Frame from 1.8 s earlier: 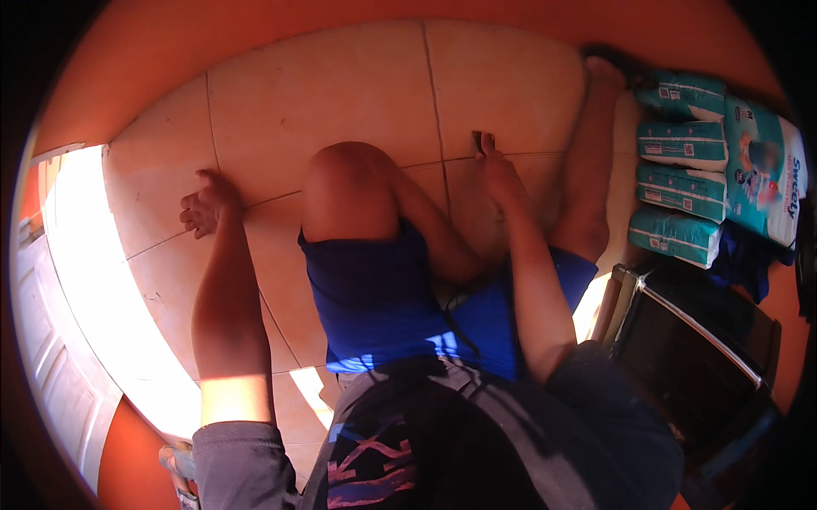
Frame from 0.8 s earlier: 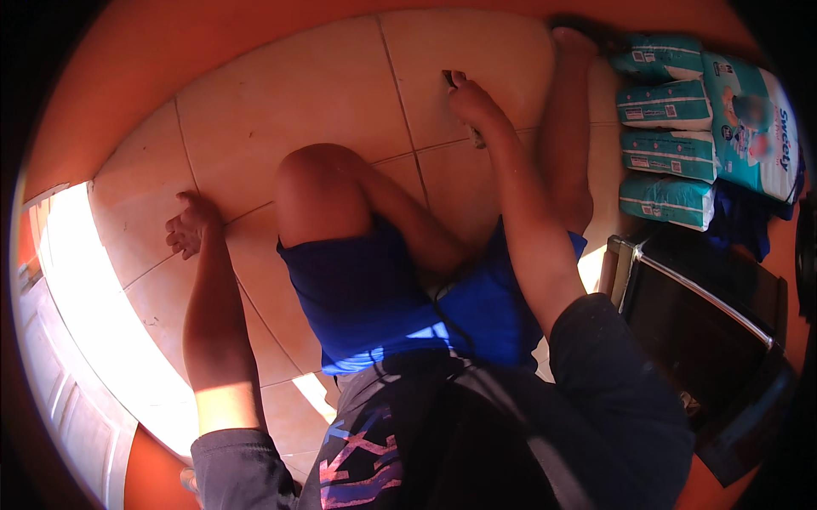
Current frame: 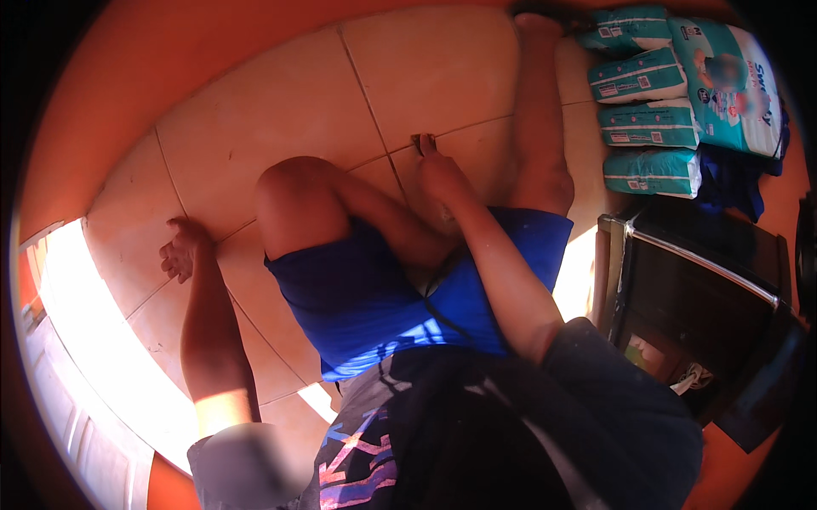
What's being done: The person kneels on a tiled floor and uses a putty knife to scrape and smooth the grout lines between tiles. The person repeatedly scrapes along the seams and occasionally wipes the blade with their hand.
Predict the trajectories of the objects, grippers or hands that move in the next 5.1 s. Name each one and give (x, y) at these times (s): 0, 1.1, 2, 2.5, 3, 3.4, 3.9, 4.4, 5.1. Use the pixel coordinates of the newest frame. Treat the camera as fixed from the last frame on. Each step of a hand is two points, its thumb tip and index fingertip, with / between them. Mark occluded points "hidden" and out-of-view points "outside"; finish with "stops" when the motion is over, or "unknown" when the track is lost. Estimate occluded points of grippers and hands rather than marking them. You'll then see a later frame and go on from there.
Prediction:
metal putty knife with wooden handle: (428, 166) (437, 216) (403, 134) (403, 111) (399, 97) (459, 75) (454, 122) (424, 116) (393, 121)
left hand: (173, 219)/(171, 250) (172, 218)/(169, 250) (179, 213)/(177, 245) (180, 216)/(179, 247) (180, 214)/(180, 243) (181, 214)/(183, 239) (184, 211)/(185, 237) (175, 216)/(172, 249) (164, 218)/(162, 248)
right hand: (426, 176)/(427, 148) (432, 208)/(417, 188) (397, 137)/(395, 115) (396, 106)/(399, 87) (388, 90)/(387, 73) (442, 71)/(443, 53) (449, 132)/(440, 90) (426, 132)/(427, 109) (398, 136)/(393, 115)

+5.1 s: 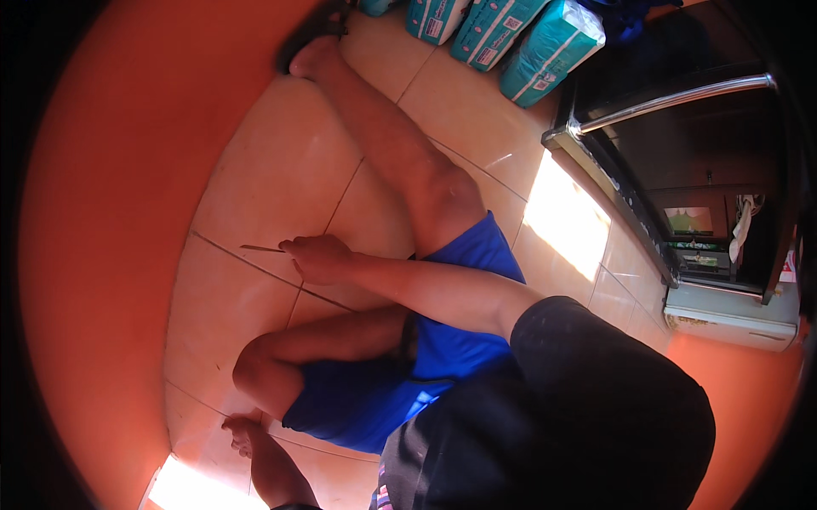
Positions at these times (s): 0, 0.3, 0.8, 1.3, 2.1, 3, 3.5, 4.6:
metal putty knife with wooden handle: (287, 252) (295, 239) (285, 236) (293, 237) (295, 235) (311, 218) (313, 209) (311, 218)
left hand: (220, 422)/(236, 438) (221, 419)/(238, 439) (220, 414)/(236, 436) (222, 412)/(235, 433) (231, 419)/(246, 437) (232, 414)/(248, 429) (232, 408)/(246, 424) (230, 415)/(247, 432)
right hand: (300, 260)/(284, 246) (307, 253)/(292, 237) (304, 254)/(290, 228) (305, 256)/(295, 231) (308, 252)/(298, 227) (320, 237)/(306, 212) stops

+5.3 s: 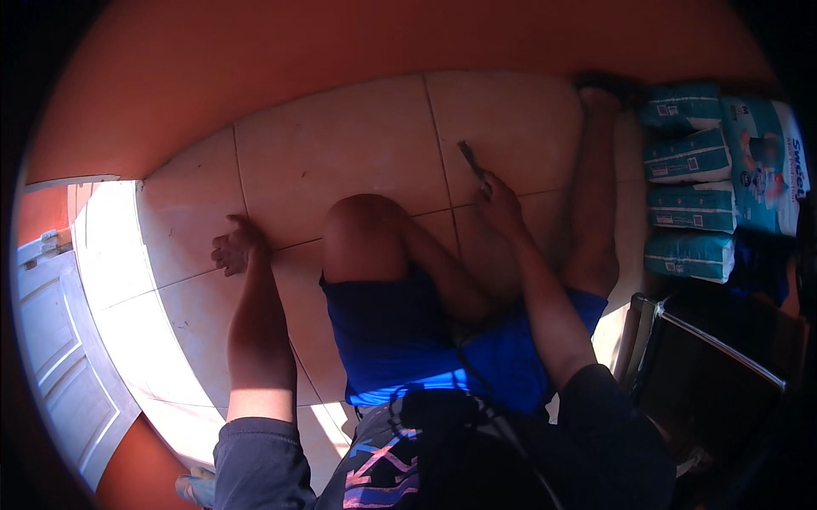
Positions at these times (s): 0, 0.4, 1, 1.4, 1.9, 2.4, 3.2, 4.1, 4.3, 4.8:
metal putty knife with wooden handle: (481, 177) (503, 158) (438, 106) (494, 122) (517, 100) (494, 64) (513, 71) (503, 77) (505, 76) (477, 74)
right hand: (477, 191)/(480, 171) (495, 172)/(500, 145) (444, 113)/(446, 99) (493, 131)/(493, 115) (519, 101)/(509, 91) (502, 66)/(488, 58) (515, 73)/(504, 65) (509, 80)/(495, 70) (516, 80)/(500, 71) (487, 74)/(473, 67)

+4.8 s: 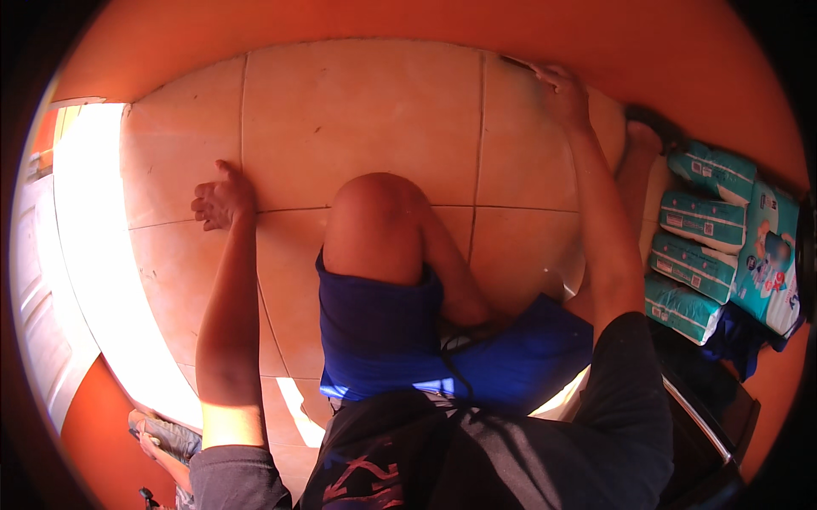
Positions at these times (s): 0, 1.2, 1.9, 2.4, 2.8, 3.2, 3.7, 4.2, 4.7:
metal putty knife with wooden handle: (536, 70) (443, 118) (586, 223) (594, 234) (592, 230) (588, 230) (596, 229) (583, 224) (590, 227)
left hand: (222, 160)/(203, 195) (229, 156)/(213, 187) (525, 108)/(527, 92) (499, 118)/(521, 93) (270, 79)/(253, 70) (511, 128)/(528, 102) (161, 150)/(139, 169) (451, 124)/(465, 89) (163, 200)/(136, 215)
right hand: (547, 74)/(535, 62) (454, 124)/(446, 108) (581, 237)/(586, 215) (589, 250)/(591, 228) (585, 245)/(589, 220) (582, 242)/(585, 224) (591, 243)/(594, 222) (580, 239)/(583, 221) (585, 241)/(590, 220)

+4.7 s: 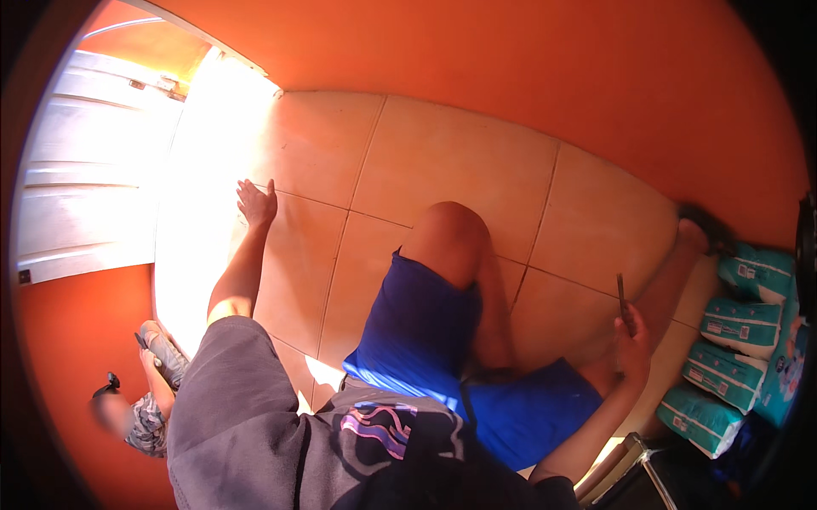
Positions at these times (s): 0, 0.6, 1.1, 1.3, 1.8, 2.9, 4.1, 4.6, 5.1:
metal putty knife with wooden handle: (624, 309) (614, 299) (607, 285) (597, 267) (587, 256) (595, 266) (606, 268) stops
left hand: (276, 177)/(248, 177) (622, 234)/(623, 222) (607, 246)/(599, 247) (602, 216)/(590, 228) (592, 199)/(579, 215) (599, 211)/(595, 221) (603, 216)/(606, 222) (607, 215)/(608, 224) (604, 221)/(595, 231)
right hand: (617, 320)/(626, 304) (615, 297)/(613, 285) (597, 289)/(607, 278) (586, 284)/(601, 268) (581, 286)/(590, 274) (589, 293)/(599, 276) (595, 292)/(604, 279) stops

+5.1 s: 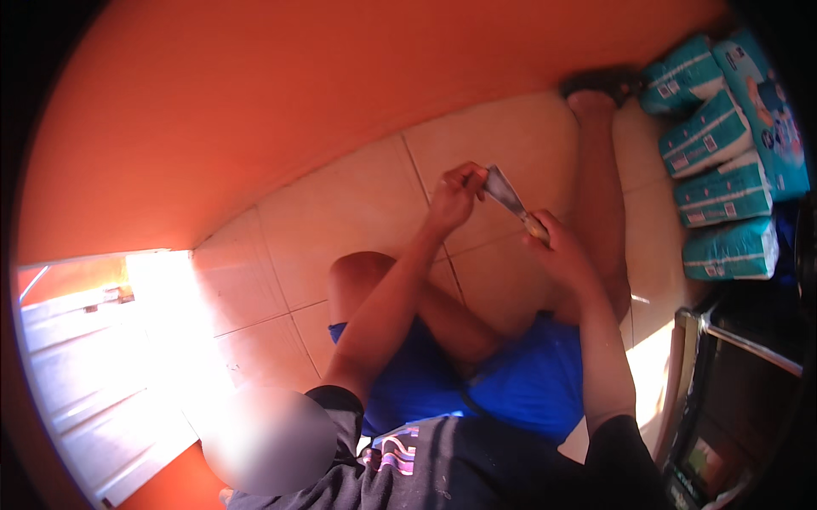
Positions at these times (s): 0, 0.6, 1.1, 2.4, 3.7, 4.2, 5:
metal putty knife with wooden handle: (520, 213) (504, 221) (500, 229) (489, 221) (495, 225) stops
left hand: (482, 170)/(484, 183) (456, 217)/(458, 220) (447, 213)/(453, 215) (461, 205)/(465, 206) (449, 209)/(455, 221) (441, 208)/(447, 208) (446, 206)/(453, 211)
right hand: (522, 238)/(525, 219) (513, 242)/(514, 220) (506, 246)/(506, 229) (516, 236)/(514, 222) (505, 244)/(504, 225) (501, 249)/(498, 236) (503, 248)/(500, 236)

